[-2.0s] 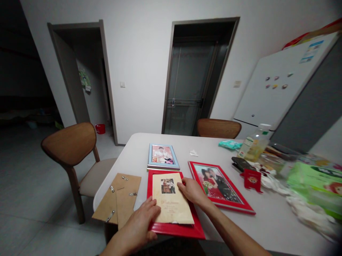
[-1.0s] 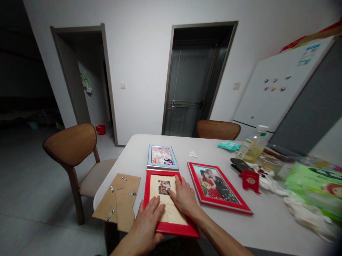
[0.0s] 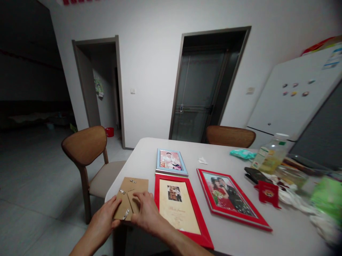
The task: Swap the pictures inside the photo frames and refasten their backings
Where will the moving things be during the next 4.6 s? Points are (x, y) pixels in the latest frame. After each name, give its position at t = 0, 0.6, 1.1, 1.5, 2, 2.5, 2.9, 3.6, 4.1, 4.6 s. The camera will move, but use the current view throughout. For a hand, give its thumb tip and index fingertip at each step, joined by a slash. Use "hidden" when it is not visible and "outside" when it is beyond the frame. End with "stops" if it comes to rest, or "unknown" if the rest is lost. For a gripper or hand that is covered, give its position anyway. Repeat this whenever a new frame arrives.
brown backing board with stand: (130, 200) (176, 203) stops
left hand: (112, 219)/(120, 200) (170, 230)/(167, 206) (174, 242)/(171, 215) (174, 240)/(170, 211) (175, 238)/(169, 209) (175, 238)/(169, 210) (174, 239)/(168, 208) (173, 240)/(170, 213) (175, 240)/(171, 215) (173, 241)/(170, 221)
right hand: (133, 218)/(134, 195) (191, 222)/(182, 208) (182, 217)/(175, 211) (179, 237)/(172, 223) (184, 206)/(182, 200) (185, 204)/(183, 203) (188, 195)/(185, 198) (169, 194)/(167, 195) (162, 192)/(162, 196) (163, 195)/(162, 201)

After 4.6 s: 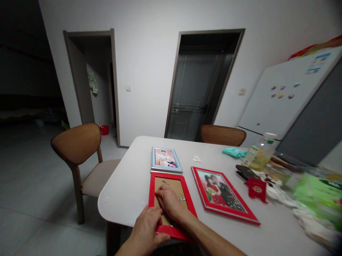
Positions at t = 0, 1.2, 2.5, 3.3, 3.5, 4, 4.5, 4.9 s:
red picture frame: (171, 203) (172, 204) (171, 204) (160, 192) (164, 198) (166, 199) (182, 190) (219, 183)
purple wedding photo with cream back: hidden hidden hidden (160, 190) (164, 195) (165, 197) (181, 187) (218, 182)
left hand: (168, 240)/(165, 219) (169, 240)/(165, 214) (168, 239)/(174, 224) (153, 205)/(142, 187) (152, 211)/(142, 190) (151, 228)/(146, 200) (166, 219)/(160, 192) (212, 206)/(201, 184)
right hand: (158, 193)/(157, 200) (165, 181)/(165, 186) (185, 185)/(181, 185) (175, 198)/(177, 183) (180, 199)/(177, 187) (182, 204)/(177, 191) (203, 196)/(195, 182) (243, 191)/(232, 178)

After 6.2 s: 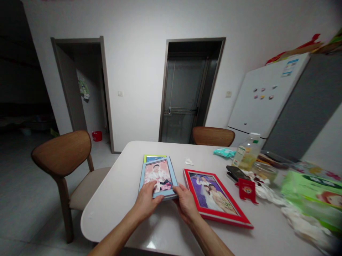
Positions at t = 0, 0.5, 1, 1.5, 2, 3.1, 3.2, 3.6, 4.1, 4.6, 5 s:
light blue picture frame: (158, 178) (147, 199) (155, 200) (153, 210) stops
pink couple photo with cream back: (158, 176) (146, 195) (152, 197) hidden hidden hidden hidden hidden hidden hidden hidden
left hand: (161, 195)/(157, 182) (162, 213)/(155, 182) (160, 207)/(149, 179) (135, 215)/(135, 197) (135, 220)/(133, 200) (134, 220)/(135, 202) stops
right hand: (172, 185)/(168, 181) (170, 195)/(171, 183) (169, 204)/(172, 183) (136, 247)/(127, 232) (163, 209)/(158, 207) (152, 190)/(150, 189) (150, 193)/(150, 193) (141, 213)/(141, 211) (138, 207)/(138, 205) (146, 226)/(143, 216) (154, 234)/(146, 235)

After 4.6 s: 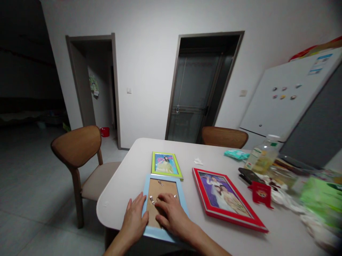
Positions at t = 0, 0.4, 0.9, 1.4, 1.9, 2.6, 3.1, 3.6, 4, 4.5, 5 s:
light blue picture frame: (166, 207) (166, 206) (166, 207) (166, 206) (168, 211) (171, 210) (171, 208) (171, 202) (171, 209) stops
pink couple photo with cream back: hidden hidden hidden hidden (176, 187) (170, 207) (170, 205) (168, 195) (146, 194) (146, 201) (145, 201)
brown backing board with stand: (164, 204) (165, 205) (166, 205) (165, 204) (157, 192) (129, 200) (132, 203) (131, 198) stops
left hand: (144, 213)/(146, 197) (145, 212)/(146, 197) (144, 213)/(146, 197) (147, 211)/(147, 196) (147, 191)/(149, 187) (122, 194)/(123, 198) (135, 205)/(136, 192) (178, 221)/(182, 197) (132, 196)/(130, 185) (129, 207)/(129, 197) (147, 226)/(148, 205)
right hand: (158, 219)/(155, 209) (167, 226)/(159, 226) (166, 218)/(161, 205) (169, 209)/(161, 199) (160, 199)/(155, 190) (189, 207)/(185, 190) (188, 203)/(185, 189) (181, 194)/(186, 177) (188, 204)/(186, 189) (186, 206)/(182, 195) (160, 206)/(159, 190)

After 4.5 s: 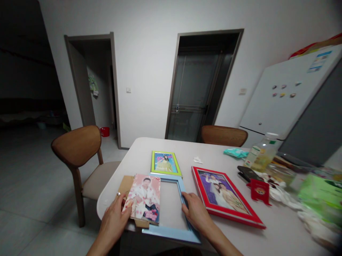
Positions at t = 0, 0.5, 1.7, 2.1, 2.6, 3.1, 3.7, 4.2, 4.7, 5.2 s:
light blue picture frame: (168, 207) (169, 205) (170, 206) (169, 207) (169, 206) (169, 206) (170, 214) stops
pink couple photo with cream back: (145, 198) (145, 198) (173, 200) (169, 201) (168, 201) (168, 203) (169, 210) stops
left hand: (129, 205)/(128, 195) (146, 223)/(147, 202) (155, 220)/(155, 204) (157, 222)/(158, 210) (157, 220)/(158, 215) (157, 221)/(159, 211) (156, 217)/(158, 206) (155, 216)/(159, 208) (155, 216)/(161, 210) (160, 221)/(163, 212)
right hand: (185, 204)/(181, 193) (159, 203)/(158, 187) (184, 191)/(179, 181) (178, 192)/(174, 186) (169, 188)/(171, 180) (165, 187)/(167, 175) (173, 182)/(173, 183) (173, 183)/(171, 185) (168, 192)/(164, 193) (171, 187)/(170, 188)

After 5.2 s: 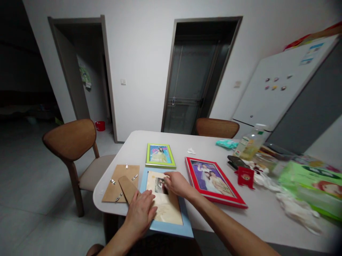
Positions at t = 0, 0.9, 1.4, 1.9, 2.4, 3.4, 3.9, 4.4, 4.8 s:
light blue picture frame: (164, 199) (162, 196) (159, 195) (159, 195) (159, 195) (159, 195) (164, 192) (158, 191) (157, 192)
brown backing board with stand: (122, 183) (122, 183) (122, 183) (121, 187) (120, 184) (137, 182) (163, 191) (158, 190) (157, 190)
left hand: (154, 206)/(157, 198) (158, 209)/(157, 208) (114, 202)/(110, 188) (115, 211)/(113, 195) (109, 205)/(111, 194) (124, 206)/(129, 181) (165, 227)/(162, 204) (158, 228)/(158, 216) (153, 224)/(155, 213)
right hand: (165, 176)/(164, 177) (154, 184)/(152, 181) (149, 182)/(145, 179) (144, 181)/(142, 177) (128, 191)/(124, 180) (142, 186)/(137, 175) (169, 196)/(164, 195) (162, 198)/(158, 194) (163, 201)/(159, 197)

